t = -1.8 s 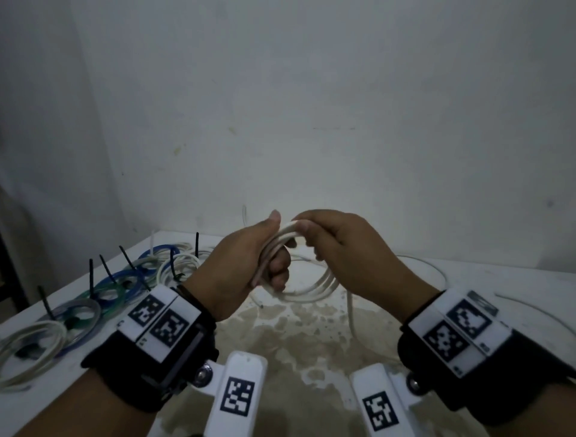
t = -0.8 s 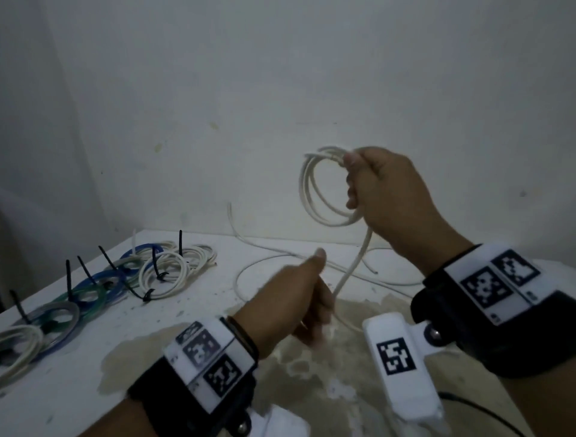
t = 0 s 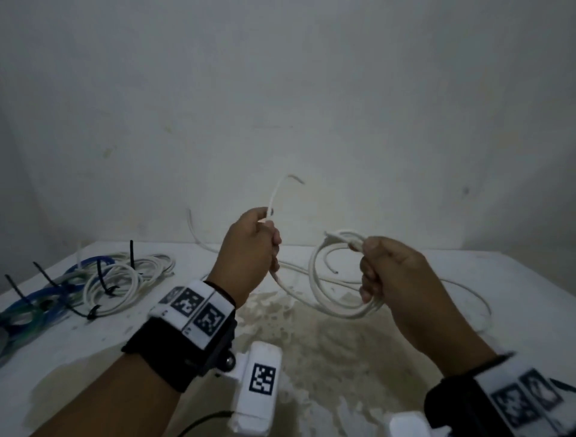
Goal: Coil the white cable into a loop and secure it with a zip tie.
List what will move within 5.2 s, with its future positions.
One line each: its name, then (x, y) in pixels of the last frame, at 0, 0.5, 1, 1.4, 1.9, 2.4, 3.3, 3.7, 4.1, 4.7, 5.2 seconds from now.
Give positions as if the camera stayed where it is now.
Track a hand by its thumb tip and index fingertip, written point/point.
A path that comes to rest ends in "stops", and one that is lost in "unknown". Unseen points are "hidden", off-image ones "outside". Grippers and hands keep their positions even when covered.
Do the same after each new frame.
white cable: (340, 275) (324, 318) (318, 315) (321, 316) (327, 334) (319, 333) (352, 373) (331, 350) (316, 339) (296, 323) (309, 332)
black zip tie: hidden (513, 371) (513, 371) (513, 371) (513, 371) (513, 371) (513, 371) (489, 373) (415, 362) (308, 346) (313, 312)
left hand: (268, 221)/(282, 222) (304, 258)/(325, 263) (305, 273)/(321, 265) (294, 272)/(309, 276) (300, 280)/(306, 295) (302, 275)/(301, 306) (331, 315)/(349, 317) (309, 297)/(308, 315) (298, 293)/(296, 306) (272, 288)/(275, 300) (290, 303)/(297, 307)
right hand: (365, 241)/(360, 270) (322, 277)/(322, 291) (353, 273)/(361, 278) (345, 285)/(327, 289) (333, 300)/(318, 300) (328, 295)/(316, 289) (339, 306)/(349, 322) (446, 338)/(482, 352) (458, 346)/(474, 360) (310, 341)/(300, 343) (338, 336)/(331, 338)

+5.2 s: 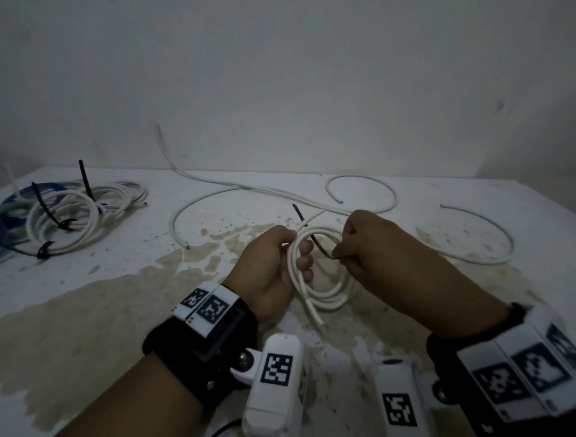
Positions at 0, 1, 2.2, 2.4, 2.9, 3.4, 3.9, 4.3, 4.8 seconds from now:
white cable: (320, 268) (316, 287) (325, 288) (325, 289) (329, 287) (329, 285) (335, 287) (332, 296) (322, 293)
black zip tie: (319, 245) (309, 239) (336, 247) (338, 252) (338, 252) (342, 246) (350, 236) (341, 237) (326, 246)
left hand: (296, 235)/(306, 240) (310, 223)/(316, 222) (319, 230)/(334, 224) (317, 231)/(335, 225) (321, 228)/(337, 235) (325, 230)/(339, 255) (331, 221)/(339, 247) (329, 228)/(333, 227) (321, 232)/(336, 247)
right hand: (354, 272)/(347, 274) (324, 240)/(318, 205) (347, 214)/(335, 201) (339, 220)/(330, 211) (333, 221)/(330, 218) (334, 222)/(335, 233) (350, 210)/(346, 224) (338, 217)/(335, 224) (323, 231)/(319, 226)

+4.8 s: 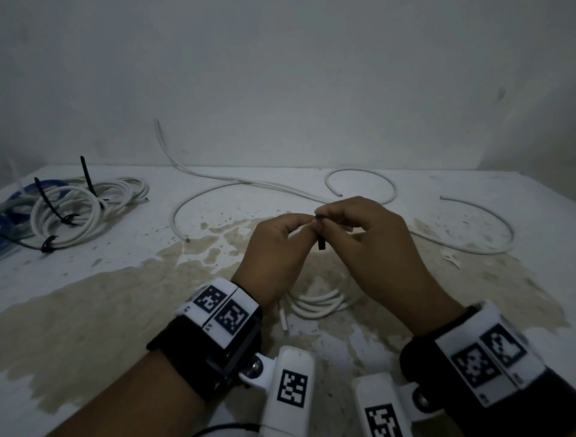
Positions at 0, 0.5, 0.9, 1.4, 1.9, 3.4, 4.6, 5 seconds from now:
white cable: (318, 281) (326, 278) (334, 276) (337, 273) (330, 262) (323, 256) (328, 272) (299, 224)
black zip tie: (321, 234) (336, 230) (341, 219) (352, 196) (335, 197) (354, 199) (338, 216) (251, 177)
left hand: (317, 222)/(332, 235) (328, 230)/(338, 240) (337, 223)/(344, 218) (333, 221)/(339, 219) (312, 208)/(321, 221) (301, 211)/(310, 223) (331, 227)/(338, 218) (258, 192)/(266, 192)
right hand: (318, 220)/(315, 215) (334, 215)/(330, 226) (336, 211)/(335, 221) (350, 190)/(348, 202) (336, 217)/(336, 215) (337, 217)/(329, 207) (339, 211)/(331, 209) (314, 230)/(316, 237)

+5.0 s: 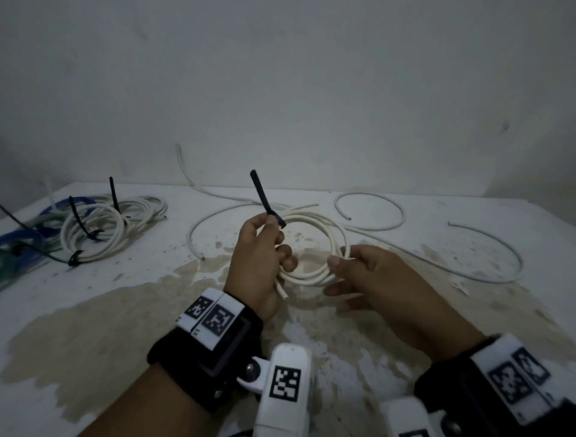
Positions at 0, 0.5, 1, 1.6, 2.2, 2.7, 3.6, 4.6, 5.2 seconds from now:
white cable: (311, 249) (298, 260) (135, 214) (60, 253) (68, 256) (62, 259) (70, 258) stops
black zip tie: (266, 202) (250, 256) (98, 241) (33, 276) (33, 284) (26, 286) stops
white cable: (347, 228) (347, 228) (347, 228) (347, 228) (347, 228) (347, 228) (347, 228) (327, 180) (280, 163)
left hand: (273, 217)/(280, 217) (255, 212)/(275, 234) (88, 203)/(99, 206) (19, 252)/(32, 253) outside/(0, 258) outside outside (322, 215)/(334, 224) (275, 146)/(286, 138)
right hand: (326, 255)/(326, 261) (323, 241)/(306, 239) (157, 214)/(151, 224) (72, 261)/(70, 260) (93, 262)/(94, 274) (85, 265)/(81, 277) (115, 256)/(146, 276) (387, 190)/(388, 196) (384, 273)/(395, 281)

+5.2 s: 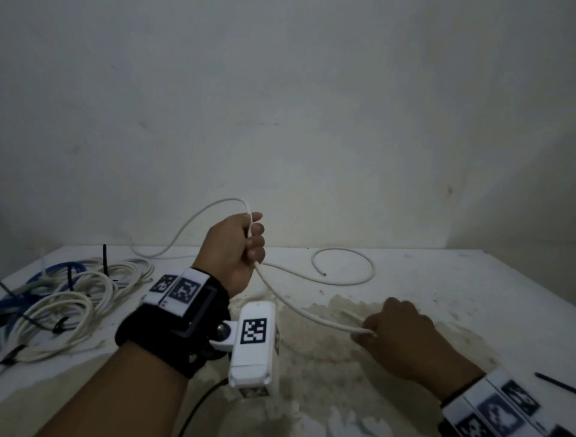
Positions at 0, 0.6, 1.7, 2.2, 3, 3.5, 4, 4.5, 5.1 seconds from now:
white cable: (253, 236) (292, 272) (277, 279) (285, 264) (361, 283) (415, 279) (386, 319) (336, 320) (334, 320)
left hand: (250, 221)/(258, 215) (291, 279)/(305, 270) (293, 298)/(300, 296) (295, 270)/(296, 277) (331, 239)/(332, 244) (319, 287)/(316, 292) (371, 338)/(360, 335) (356, 303)/(342, 285) (352, 274)/(319, 292)
right hand: (348, 329)/(360, 336) (377, 276)/(365, 272) (313, 290)/(302, 306) (316, 298)/(297, 314) (397, 261)/(386, 278) (477, 263)/(467, 263) (406, 266)/(390, 271) (345, 279)/(353, 312) (351, 275)/(341, 291)

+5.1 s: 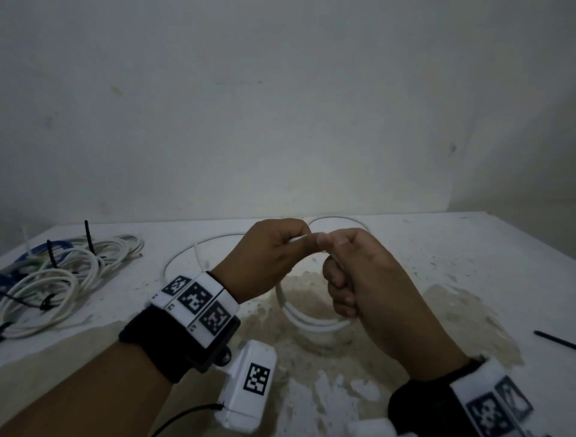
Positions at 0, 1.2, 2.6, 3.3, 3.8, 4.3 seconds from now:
white cable: (315, 284) (210, 175) (277, 328) (271, 334) (276, 320) (281, 337)
left hand: (333, 234)/(302, 256) (158, 135)/(181, 160) (271, 262)/(268, 288) (266, 263)/(274, 285) (248, 268)/(249, 288) (273, 262)/(275, 288)
right hand: (334, 235)/(322, 253) (316, 282)/(329, 301) (308, 267)/(294, 288) (281, 273)/(268, 279) (284, 272)/(264, 275) (279, 274)/(269, 278)

